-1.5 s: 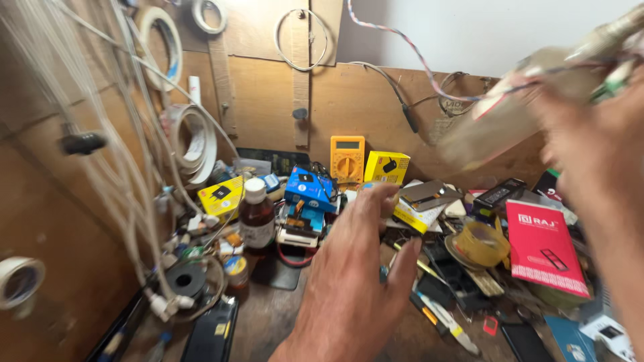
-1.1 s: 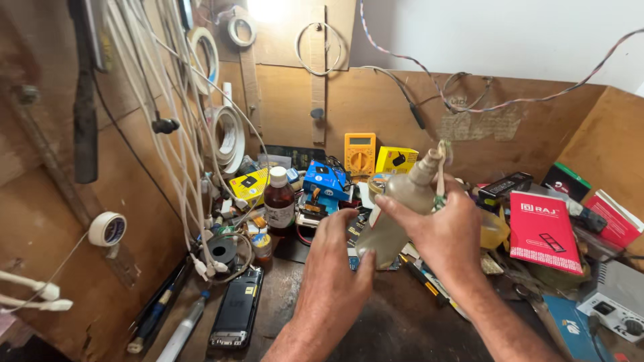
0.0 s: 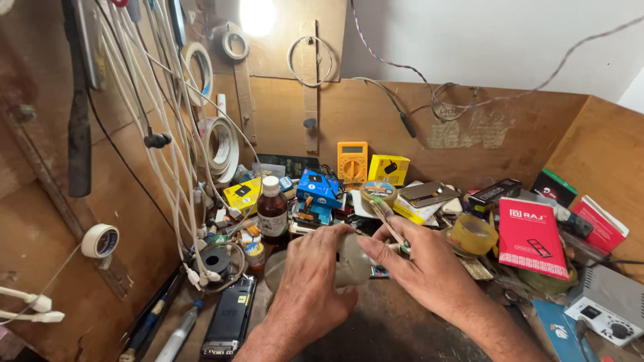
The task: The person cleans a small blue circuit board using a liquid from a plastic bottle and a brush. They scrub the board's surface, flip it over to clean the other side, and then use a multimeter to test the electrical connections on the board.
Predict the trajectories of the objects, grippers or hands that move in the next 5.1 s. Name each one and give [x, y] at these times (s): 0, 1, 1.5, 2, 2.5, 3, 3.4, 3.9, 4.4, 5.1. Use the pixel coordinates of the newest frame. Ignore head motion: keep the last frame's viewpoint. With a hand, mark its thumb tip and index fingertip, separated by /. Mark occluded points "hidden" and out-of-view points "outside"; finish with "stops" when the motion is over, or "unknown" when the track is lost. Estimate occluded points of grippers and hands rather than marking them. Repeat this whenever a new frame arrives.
translucent plastic bottle: [324, 265] [320, 273] [321, 274] [320, 277] [311, 261] [312, 253] [318, 248] [324, 231] [328, 223] [323, 232]
off-white pump-style bottle cap: hidden [391, 273] [391, 269] [390, 280] [406, 295] [423, 311] stops
green and white toothbrush: [392, 228] [423, 242] [420, 249] [417, 264] [428, 285] [425, 263] [428, 268] [421, 269] [418, 269] [419, 258]
left hand: [353, 289]/[349, 228] [361, 301]/[358, 248] [366, 305]/[360, 246] [359, 314]/[363, 253] [345, 288]/[345, 229] [342, 282]/[350, 221] [343, 281]/[363, 226] [334, 253]/[376, 204] [344, 242]/[387, 195] [336, 257]/[359, 191]
right hand: [364, 243]/[376, 242] [387, 266]/[394, 264] [391, 275]/[396, 264] [391, 283]/[392, 272] [409, 303]/[424, 282] [440, 282]/[434, 256] [440, 282]/[429, 254] [428, 283]/[421, 259] [423, 282]/[417, 262] [433, 264]/[426, 263]

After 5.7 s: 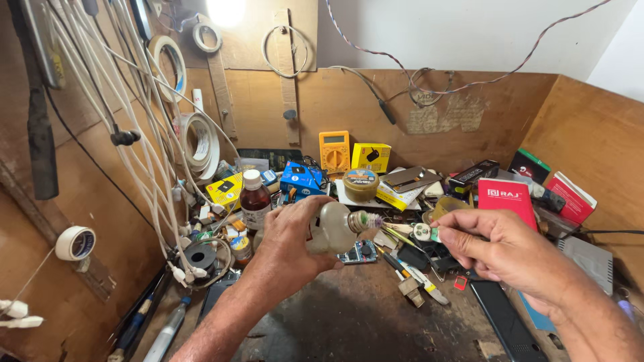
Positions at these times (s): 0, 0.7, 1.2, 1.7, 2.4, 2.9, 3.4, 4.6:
translucent plastic bottle: [320, 229] [277, 241] [267, 241] [272, 240] [292, 236] [305, 244] [307, 243] [323, 237]
off-white pump-style bottle cap: [411, 292] [411, 292] [411, 292] [411, 292] [397, 250] [330, 218] [327, 222] [349, 212]
green and white toothbrush: [416, 230] [405, 241] [410, 250] [405, 252] [419, 231] [341, 197] [335, 194] [351, 189]
left hand: [338, 267]/[330, 201] [311, 248]/[273, 209] [299, 242]/[264, 211] [307, 249]/[268, 205] [321, 261]/[287, 207] [325, 271]/[301, 212] [329, 272]/[304, 213] [335, 267]/[315, 208]
right hand: [441, 234]/[436, 237] [436, 248]/[431, 262] [421, 268]/[416, 256] [415, 268]/[412, 258] [391, 266]/[405, 254] [331, 231]/[338, 196] [322, 219]/[344, 196] [329, 224]/[344, 207]

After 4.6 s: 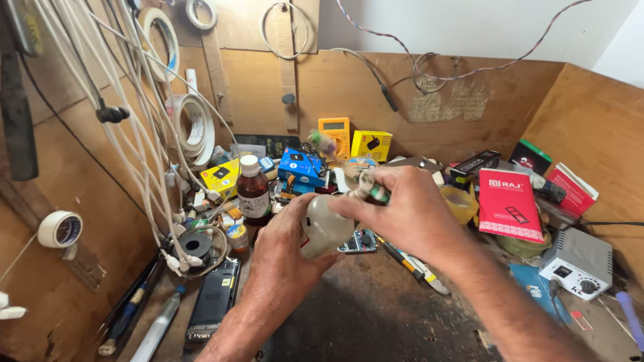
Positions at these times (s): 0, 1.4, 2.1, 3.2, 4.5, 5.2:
translucent plastic bottle: [326, 224] [386, 146] [450, 114] [435, 126] stops
off-white pump-style bottle cap: [354, 198] [393, 81] [465, 82] [449, 82] stops
green and white toothbrush: [355, 175] [464, 180] [474, 213] [414, 217] [357, 249] [352, 247]
small blue circuit board: [354, 243] [354, 243] hidden [383, 230] [337, 246] [334, 242]
left hand: [337, 256]/[317, 195] [413, 160]/[369, 119] [464, 129]/[434, 102] [371, 250]/[367, 217] [335, 266]/[308, 221] [333, 263]/[311, 227]
right hand: [333, 211]/[347, 194] [448, 195]/[444, 194] [448, 222]/[467, 210] [418, 227]/[419, 229] [361, 264]/[354, 243] [361, 258]/[357, 239]

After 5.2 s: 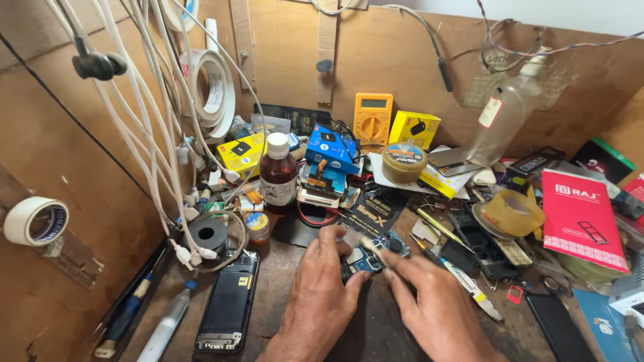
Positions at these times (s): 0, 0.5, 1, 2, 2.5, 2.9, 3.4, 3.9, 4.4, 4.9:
green and white toothbrush: [385, 257] [398, 263] [392, 271] [392, 254] [382, 257] [388, 269] [403, 262] [404, 258] [383, 264] [386, 249]
right hand: [396, 272]/[392, 248] [399, 289]/[394, 258] [403, 292]/[393, 260] [396, 270]/[392, 248] [396, 267]/[390, 245] [402, 284]/[396, 259] [408, 287]/[406, 269] [408, 287]/[404, 263] [401, 278]/[396, 255] [390, 265]/[388, 247]

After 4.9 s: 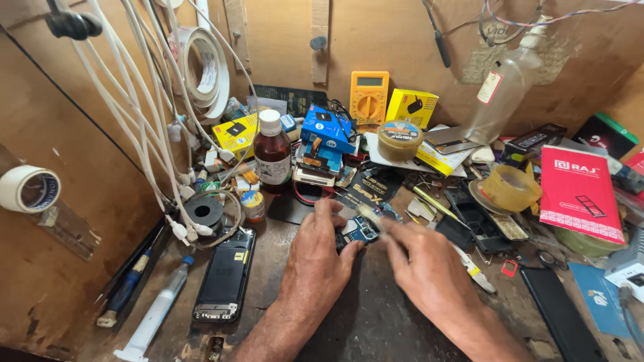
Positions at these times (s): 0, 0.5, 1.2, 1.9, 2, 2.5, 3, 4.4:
green and white toothbrush: [381, 224] [386, 226] [392, 240] [382, 249] [393, 238] [435, 215] [375, 242] [376, 232]
right hand: [385, 240]/[384, 222] [388, 246]/[384, 226] [400, 261]/[396, 235] [398, 260]/[397, 239] [397, 261]/[394, 238] [430, 236]/[435, 216] [389, 256]/[385, 233] [388, 245]/[384, 224]

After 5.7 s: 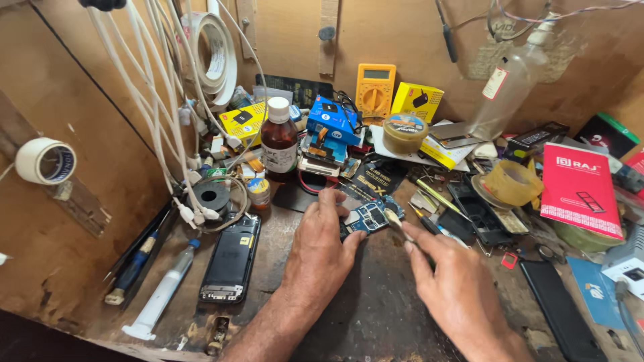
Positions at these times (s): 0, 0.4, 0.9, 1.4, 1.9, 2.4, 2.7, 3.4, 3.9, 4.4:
green and white toothbrush: [404, 231] [404, 233] [392, 232] [417, 241] [436, 237] [447, 241] [445, 237] [430, 241] hidden hidden
small blue circuit board: [370, 217] [371, 217] [377, 217] [373, 216] [374, 214] [389, 210] [388, 208] [374, 216] [366, 217] [364, 218]
left hand: [361, 234]/[341, 197] [361, 234]/[341, 196] [362, 235]/[344, 198] [366, 237]/[345, 194] [377, 231]/[349, 196] [396, 232]/[367, 195] [398, 236]/[368, 196] [374, 183]/[386, 191] [341, 184]/[369, 185] [344, 186]/[367, 184]
right hand: [406, 254]/[401, 229] [407, 253]/[402, 229] [399, 248]/[394, 227] [418, 250]/[421, 231] [435, 248]/[441, 238] [442, 250]/[449, 239] [442, 252]/[448, 240] [426, 255]/[437, 236] [391, 202]/[414, 176] [380, 219]/[381, 200]

